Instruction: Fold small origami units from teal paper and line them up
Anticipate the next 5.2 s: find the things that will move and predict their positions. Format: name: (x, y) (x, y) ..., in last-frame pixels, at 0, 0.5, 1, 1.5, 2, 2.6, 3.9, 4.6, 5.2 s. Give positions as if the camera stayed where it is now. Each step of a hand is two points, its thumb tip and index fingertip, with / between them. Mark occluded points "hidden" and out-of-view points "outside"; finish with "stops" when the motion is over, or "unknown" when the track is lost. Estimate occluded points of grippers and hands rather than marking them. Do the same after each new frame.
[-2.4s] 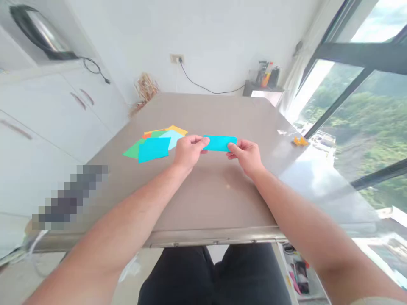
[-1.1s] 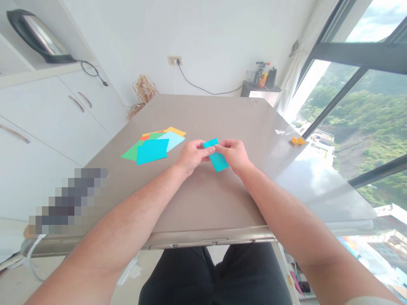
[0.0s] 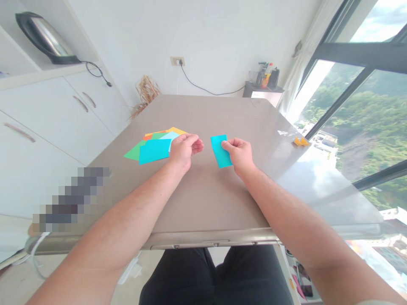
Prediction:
folded teal paper: (221, 151) (217, 154) (217, 154) (221, 149) (222, 148) (225, 145) (215, 161) (216, 162) (215, 159)
left hand: (201, 137)/(199, 140) (209, 141)/(207, 144) (222, 148)/(218, 151) (223, 150)/(217, 156) (224, 156)/(219, 159) (220, 158)/(216, 162) (214, 154)/(212, 157) (212, 153)/(211, 156) (211, 151)/(209, 154)
right hand: (221, 142)/(227, 150) (217, 145)/(220, 151) (219, 144)/(222, 150) (223, 141)/(226, 148) (224, 140)/(227, 147) (229, 136)/(234, 143) (215, 155)/(217, 157) (217, 156)/(220, 158) (217, 152)/(220, 154)

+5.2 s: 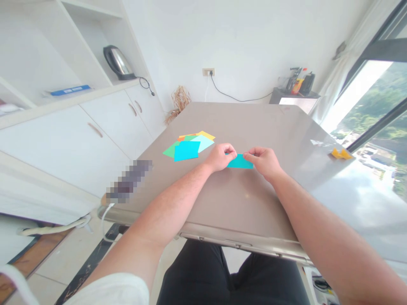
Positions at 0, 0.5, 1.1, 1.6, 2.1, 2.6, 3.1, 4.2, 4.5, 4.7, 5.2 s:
left hand: (237, 154)/(234, 157) (237, 158)/(235, 160) (226, 149)/(225, 151) (239, 158)/(236, 162) stops
right hand: (242, 155)/(245, 158) (243, 157)/(245, 160) (252, 155)/(255, 157) (243, 158)/(241, 158) (243, 158)/(239, 157) (242, 155)/(240, 157) (238, 163)/(243, 158) (239, 161)/(241, 159) (239, 161)/(241, 159) (239, 161)/(241, 159) (238, 160)/(242, 162)

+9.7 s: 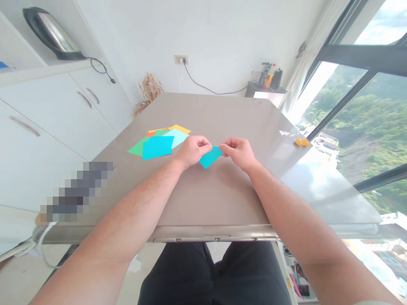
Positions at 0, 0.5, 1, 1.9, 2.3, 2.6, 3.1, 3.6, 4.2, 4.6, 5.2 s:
folded teal paper: (211, 157) (210, 162) (214, 162) (210, 140) (211, 140) (214, 141) (219, 135) (220, 134) (218, 140) (213, 139) (210, 147)
left hand: (212, 147)/(209, 150) (216, 152)/(211, 156) (215, 155)/(212, 159) (214, 143)/(210, 144) (216, 143)/(209, 147) (214, 141)/(210, 144) (217, 142)/(213, 144) (218, 147)/(214, 150) (213, 150)/(209, 152) (211, 139)/(205, 140) (215, 149)/(208, 151)
right hand: (221, 147)/(222, 149) (217, 150)/(221, 153) (220, 146)/(225, 151) (221, 151)/(217, 132) (217, 157)/(210, 152) (215, 156)/(218, 153) (211, 147)/(216, 150) (218, 143)/(223, 150) (239, 131)/(242, 133) (224, 144)/(231, 141) (221, 156)/(217, 154)

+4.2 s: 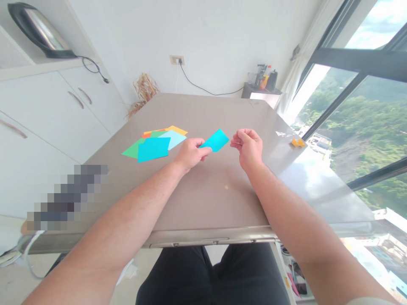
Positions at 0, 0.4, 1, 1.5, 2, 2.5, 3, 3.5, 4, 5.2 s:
folded teal paper: (215, 141) (210, 141) (207, 149) (208, 149) (210, 145) (212, 145) (212, 144) (212, 144) (210, 142) (207, 141)
left hand: (210, 151)/(206, 154) (208, 141)/(202, 142) (212, 151)/(205, 153) (213, 156)/(206, 157) (218, 153)/(214, 155) (221, 153)/(218, 153) (220, 149)/(220, 148) (218, 149)/(219, 149) (215, 149)/(214, 152) (212, 147)/(210, 151)
right hand: (236, 133)/(239, 135) (221, 145)/(228, 142) (218, 158)/(214, 156) (217, 160)/(214, 157) (217, 146)/(223, 147) (217, 147)/(221, 139) (218, 147)/(222, 135) (219, 147)/(221, 134) (215, 145)/(220, 147) (218, 138)/(223, 147)

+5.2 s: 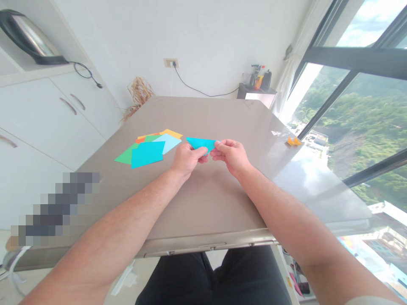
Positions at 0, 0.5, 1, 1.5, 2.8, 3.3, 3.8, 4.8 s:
folded teal paper: (202, 144) (203, 144) (204, 143) (211, 141) (211, 139) (212, 141) (205, 138) (205, 143)
right hand: (213, 141)/(219, 149) (210, 153)/(216, 154) (211, 151)/(218, 153) (209, 155)/(211, 158) (209, 155)/(210, 156) (207, 155)/(208, 159) (207, 150)/(212, 155) (211, 154)/(216, 157)

